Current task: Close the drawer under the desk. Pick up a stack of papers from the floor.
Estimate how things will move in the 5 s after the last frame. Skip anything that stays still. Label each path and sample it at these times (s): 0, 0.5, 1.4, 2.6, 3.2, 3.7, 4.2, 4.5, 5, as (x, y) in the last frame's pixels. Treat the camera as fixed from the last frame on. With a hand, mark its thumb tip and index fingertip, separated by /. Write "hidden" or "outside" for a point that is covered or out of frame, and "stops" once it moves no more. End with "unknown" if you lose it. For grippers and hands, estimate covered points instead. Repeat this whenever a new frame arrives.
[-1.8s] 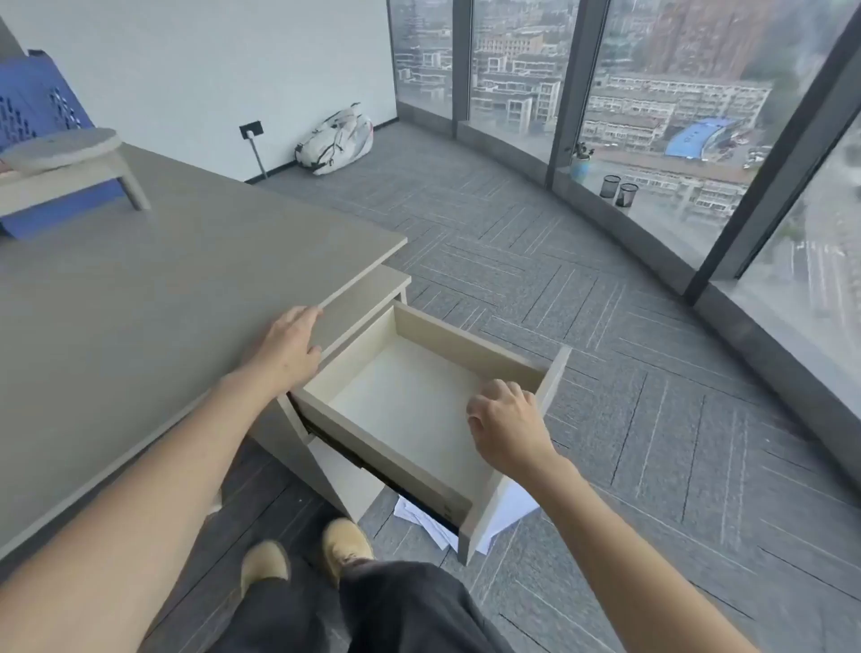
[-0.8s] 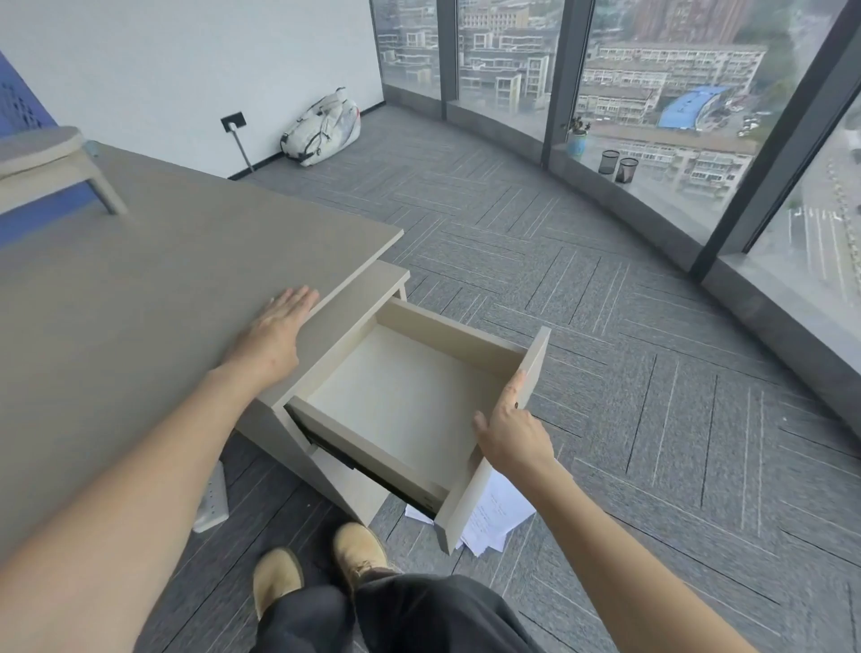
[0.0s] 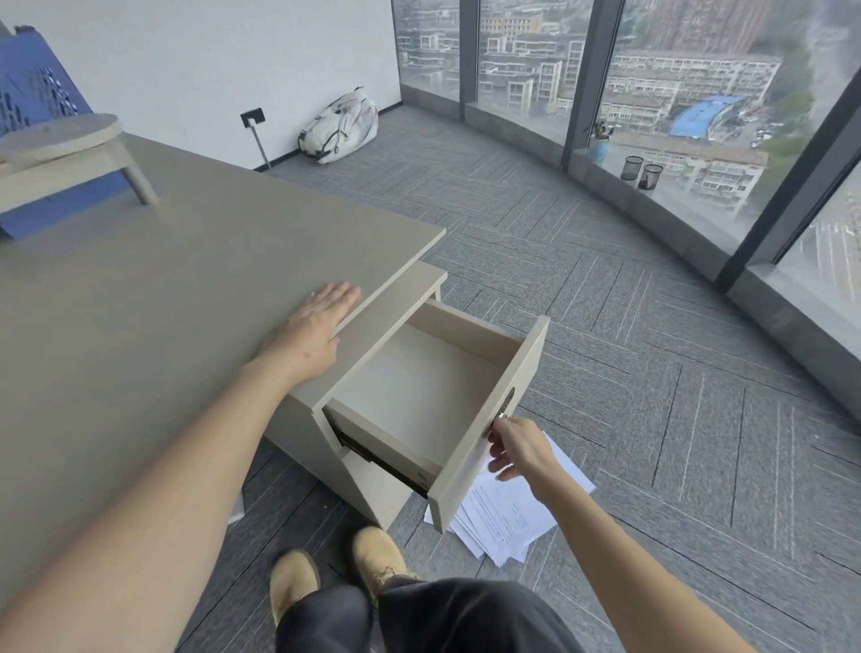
beige wooden drawer: (447, 404) (441, 397) (399, 374) (385, 358) (384, 357) (403, 350) stops
left hand: (332, 329)/(350, 278) (331, 326)/(353, 276) (332, 326)/(352, 274) (329, 329)/(354, 277) (331, 330)/(353, 276) (366, 340)/(363, 295) (445, 380)/(437, 350) (477, 410)/(465, 380) (510, 419)/(500, 401)
right hand: (496, 436)/(489, 444) (484, 418)/(479, 426) (410, 379)/(409, 386) (397, 363)/(396, 377) (403, 366)/(402, 364) (414, 357)/(427, 359) (517, 367)/(527, 367) (562, 392)/(569, 386) (596, 413)/(606, 415)

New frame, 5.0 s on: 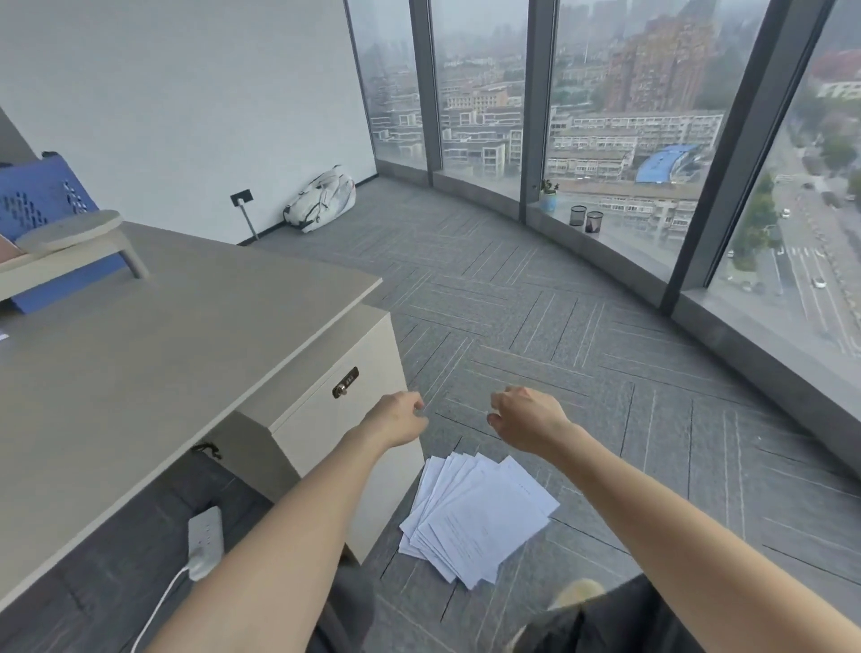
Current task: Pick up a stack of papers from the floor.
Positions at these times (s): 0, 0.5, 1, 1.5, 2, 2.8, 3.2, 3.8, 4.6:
stack of white printed papers: (478, 513) (478, 513) (478, 513) (478, 513) (474, 509) (476, 504) (476, 506) (469, 496) (464, 291)
left hand: (424, 420)/(422, 408) (438, 443)/(437, 439) (436, 483)/(433, 479) (434, 496)/(423, 493) (427, 499)/(417, 502) (439, 502)/(440, 493) (446, 506)/(442, 503) (445, 494)/(447, 488) (438, 303)/(435, 302)
right hand: (491, 408)/(503, 411) (498, 438)/(506, 445) (500, 482)/(506, 487) (501, 527)/(516, 531) (496, 521)/(513, 512) (510, 511)/(508, 513) (500, 511)/(507, 510) (496, 502)/(496, 500) (504, 313)/(491, 299)

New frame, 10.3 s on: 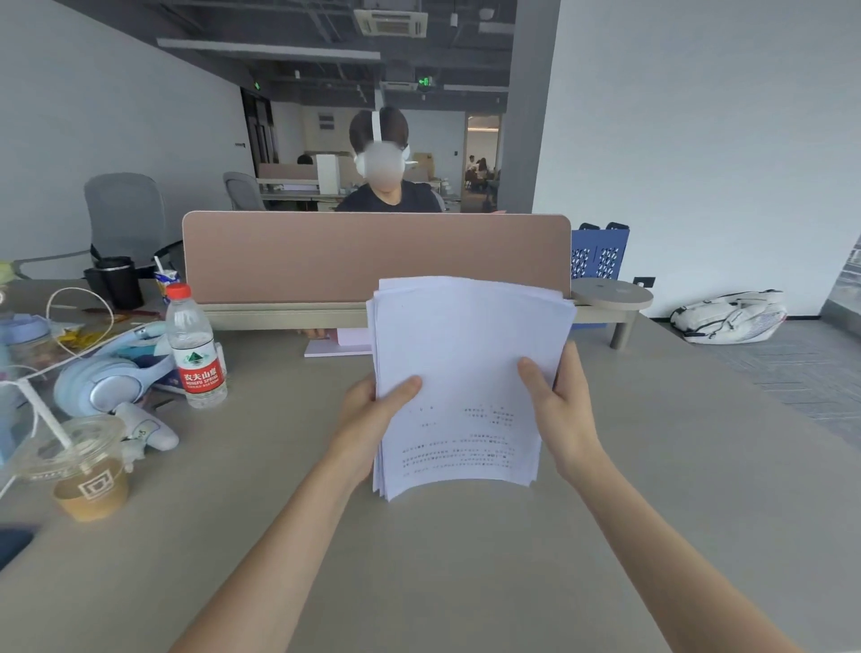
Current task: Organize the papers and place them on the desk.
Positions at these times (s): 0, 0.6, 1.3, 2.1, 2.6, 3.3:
stack of white printed papers: (465, 385) (466, 366) (464, 380) (507, 402) (631, 420) (663, 401)
left hand: (422, 378)/(421, 375) (430, 382)/(428, 380) (432, 401)/(430, 402) (476, 395)/(486, 401) (587, 416)/(584, 429) (624, 394)/(616, 381)
right hand: (523, 360)/(526, 351) (522, 368)/(516, 357) (514, 392)/(511, 382) (572, 435)/(557, 437) (714, 454)/(701, 457) (733, 409)/(722, 401)

